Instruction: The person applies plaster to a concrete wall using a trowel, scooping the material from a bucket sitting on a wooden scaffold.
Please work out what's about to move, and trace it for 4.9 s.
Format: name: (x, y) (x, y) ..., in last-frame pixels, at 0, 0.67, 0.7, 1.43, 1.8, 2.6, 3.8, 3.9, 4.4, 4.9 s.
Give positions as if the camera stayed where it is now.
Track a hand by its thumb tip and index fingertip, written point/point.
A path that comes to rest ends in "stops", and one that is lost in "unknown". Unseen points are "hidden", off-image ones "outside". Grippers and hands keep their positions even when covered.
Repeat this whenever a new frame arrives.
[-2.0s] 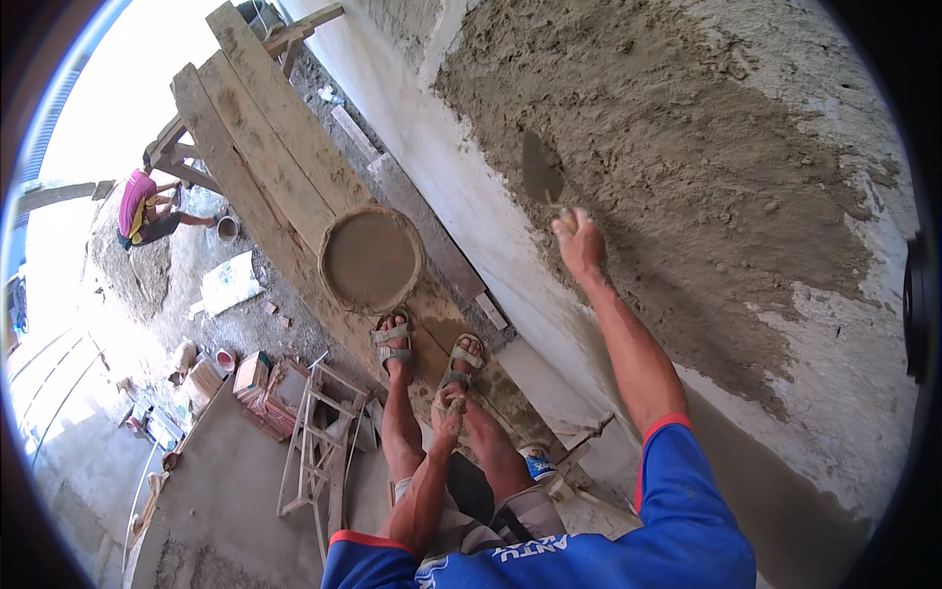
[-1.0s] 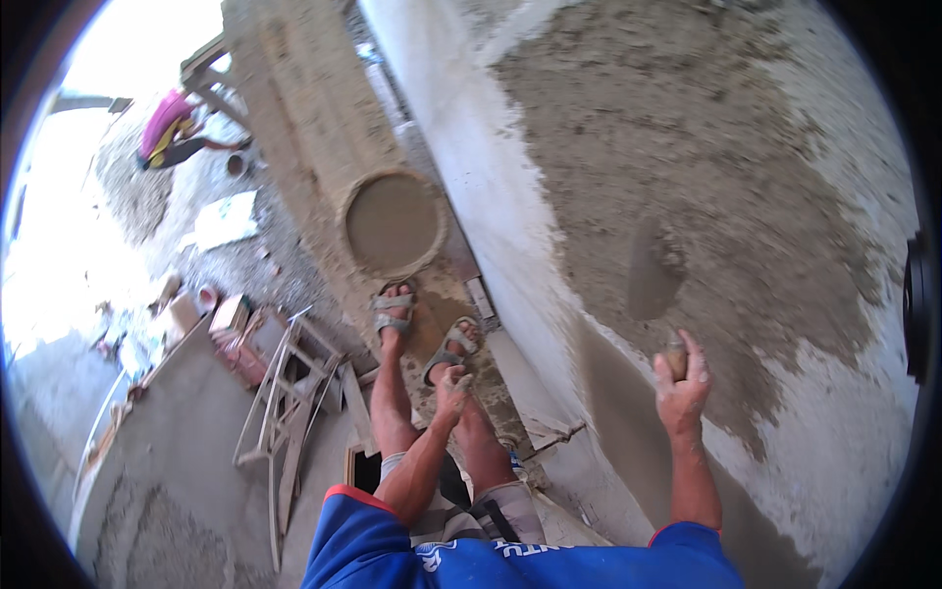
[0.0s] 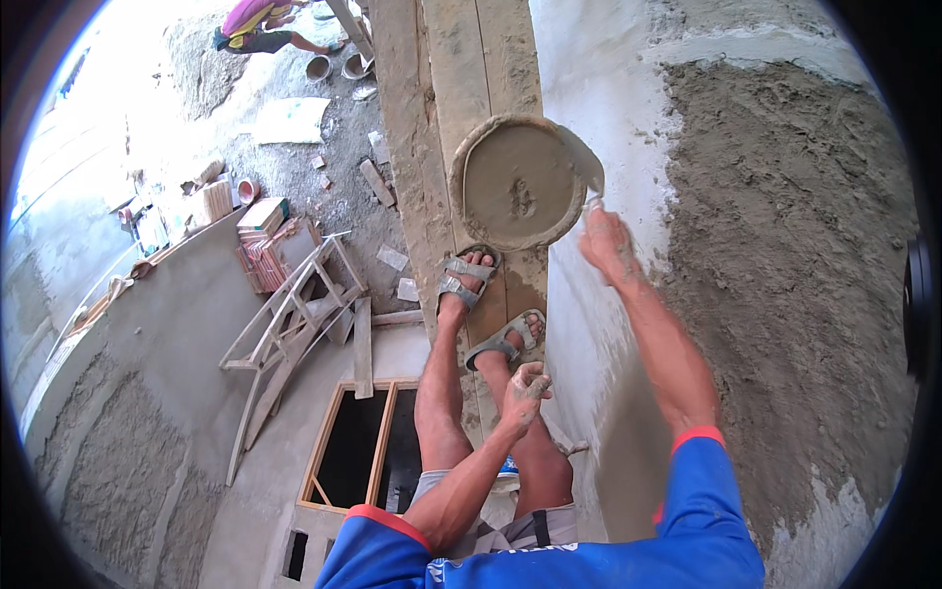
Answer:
pointed steel trowel with wooden handle: (586, 171) (545, 224) (544, 223) (556, 211) (554, 214) (525, 200) (659, 277) (593, 258) (524, 188) (538, 202)
left hand: (547, 377)/(541, 366) (543, 375)/(540, 364) (543, 376)/(540, 365) (544, 374)/(539, 365) (544, 373)/(540, 363) (545, 366)/(542, 353) (553, 350)/(551, 337) (549, 354)/(548, 343) (558, 364)/(555, 352) (550, 359)/(549, 347)
right hand: (584, 230)/(587, 218) (541, 263)/(549, 253) (543, 268)/(551, 254) (578, 262)/(585, 250) (566, 239)/(574, 235) (549, 246)/(563, 240) (695, 351)/(702, 324) (628, 299)/(630, 285) (545, 217)/(551, 202) (564, 247)/(573, 239)

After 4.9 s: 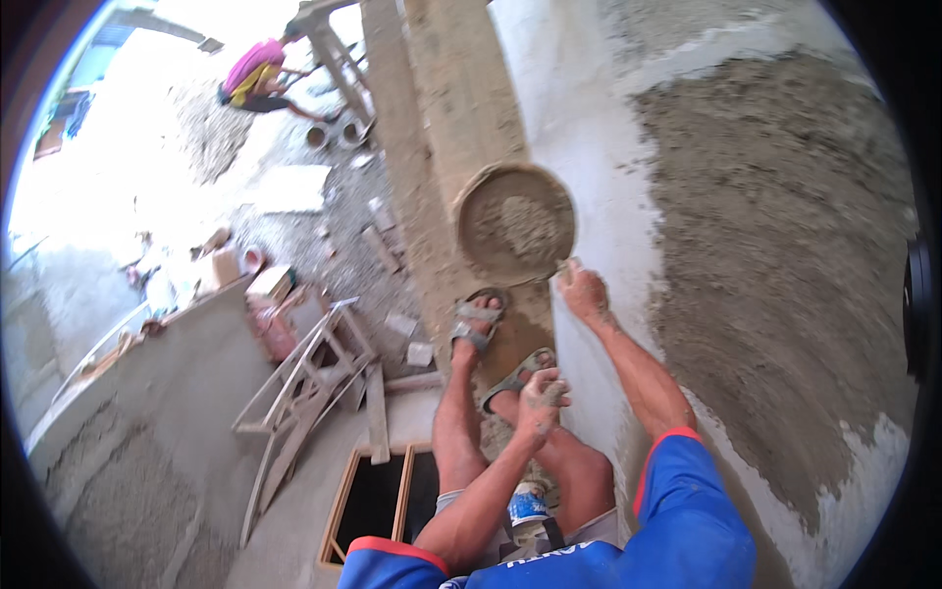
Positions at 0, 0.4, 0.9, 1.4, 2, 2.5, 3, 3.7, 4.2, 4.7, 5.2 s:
pointed steel trowel with wooden handle: (536, 239) (682, 294) hidden (603, 310) (519, 239) (536, 233) hidden (857, 233) (573, 224) (507, 232) (540, 242)
left hand: (566, 382)/(563, 372) (541, 388)/(536, 375) (487, 392)/(499, 381) (544, 419)/(539, 408) (550, 412)/(544, 400) (542, 409)/(539, 399) (503, 404)/(507, 393) (506, 408)/(502, 393) (547, 429)/(542, 418) (539, 426)/(535, 416) (519, 420)/(515, 409)
right hand: (564, 276)/(572, 268) (708, 384)/(733, 335) unknown

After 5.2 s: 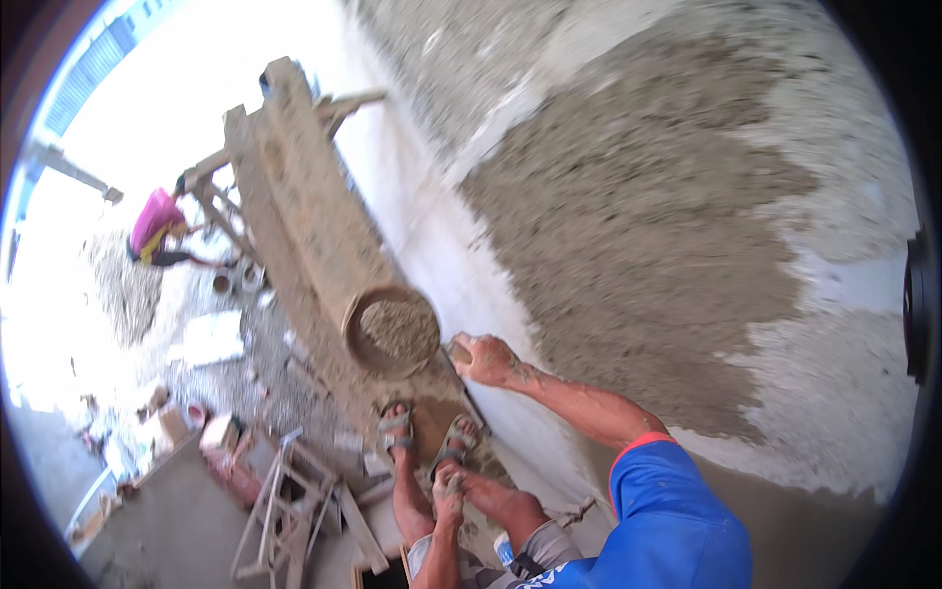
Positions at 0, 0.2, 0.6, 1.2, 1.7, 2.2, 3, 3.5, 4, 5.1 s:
pointed steel trowel with wooden handle: (415, 336) (490, 295) (783, 138) (517, 331) (430, 331) (405, 335) (424, 331) (622, 404) hidden (400, 335)
left hand: (457, 472)/(452, 466) (462, 464)/(457, 457) (436, 445)/(431, 436) (483, 474)/(476, 466) (486, 477)/(483, 472) (479, 477)/(475, 471) (472, 468)/(467, 461) (450, 462)/(448, 450) (434, 472)/(427, 460) (482, 484)/(479, 478)
right hand: (459, 360)/(458, 340) (565, 353)/(568, 307) (846, 225)/(820, 197) (566, 363)/(566, 339) (442, 343)/(445, 339) (436, 354)/(431, 340) (457, 358)/(456, 341) (703, 452)/(711, 393) (904, 299)/(904, 261) (428, 351)/(425, 340)

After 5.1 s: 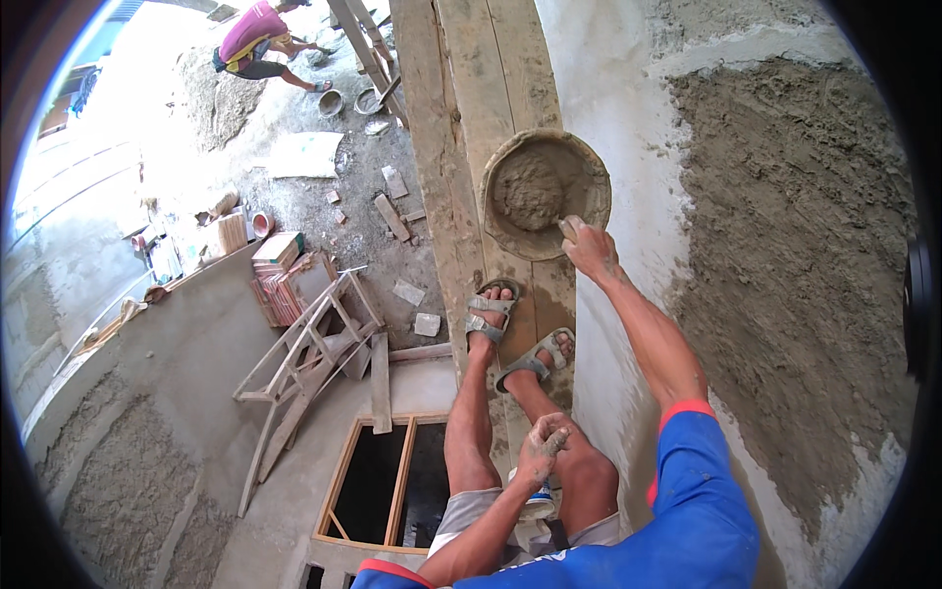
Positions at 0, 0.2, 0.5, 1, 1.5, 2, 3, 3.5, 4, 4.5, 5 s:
pointed steel trowel with wooden handle: (543, 205) (555, 214) (570, 218) hidden hidden hidden hidden hidden hidden (851, 244) hidden
left hand: (567, 431)/(562, 417) (568, 430)/(562, 415) (548, 424)/(544, 408) (577, 448)/(583, 426) (516, 391)/(516, 369) (495, 399)/(487, 381) (480, 385)/(476, 372) (468, 400)/(465, 387) (440, 407)/(433, 391) (475, 412)/(465, 391) (468, 388)/(464, 376)
right hand: (571, 239)/(571, 224) (579, 251)/(583, 232) (605, 264)/(611, 249) unknown

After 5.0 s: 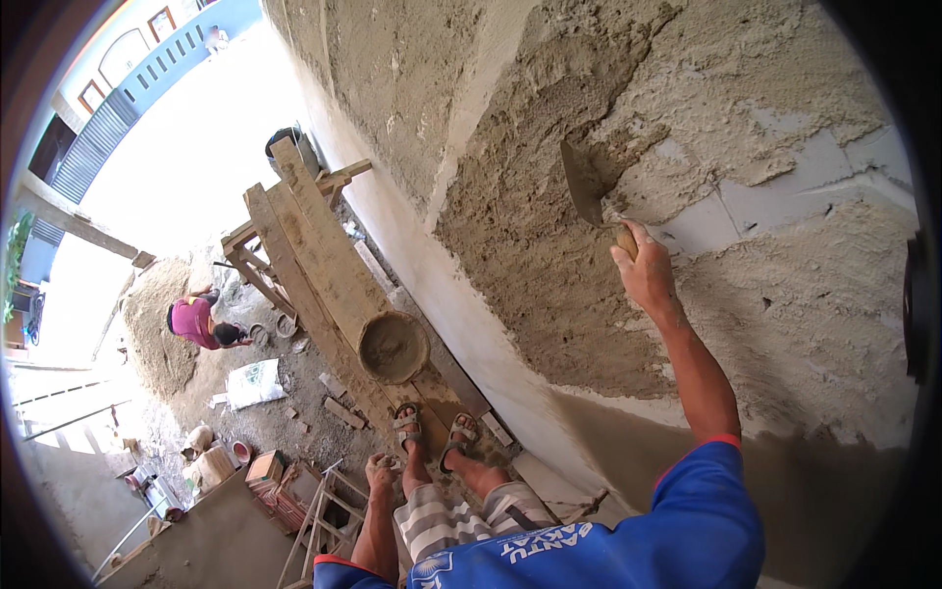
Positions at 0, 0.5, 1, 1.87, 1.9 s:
pointed steel trowel with wooden handle: (592, 196) (488, 443) (578, 308) (501, 421) (502, 420)
left hand: (386, 455)/(384, 453) (382, 454)/(379, 451) (379, 489)/(376, 488) (310, 402)/(306, 403) (308, 401)/(303, 401)
right hand: (616, 249)/(625, 219) (602, 416)/(570, 365) (617, 357)/(612, 322) (523, 437)/(519, 422) (524, 436)/(520, 421)

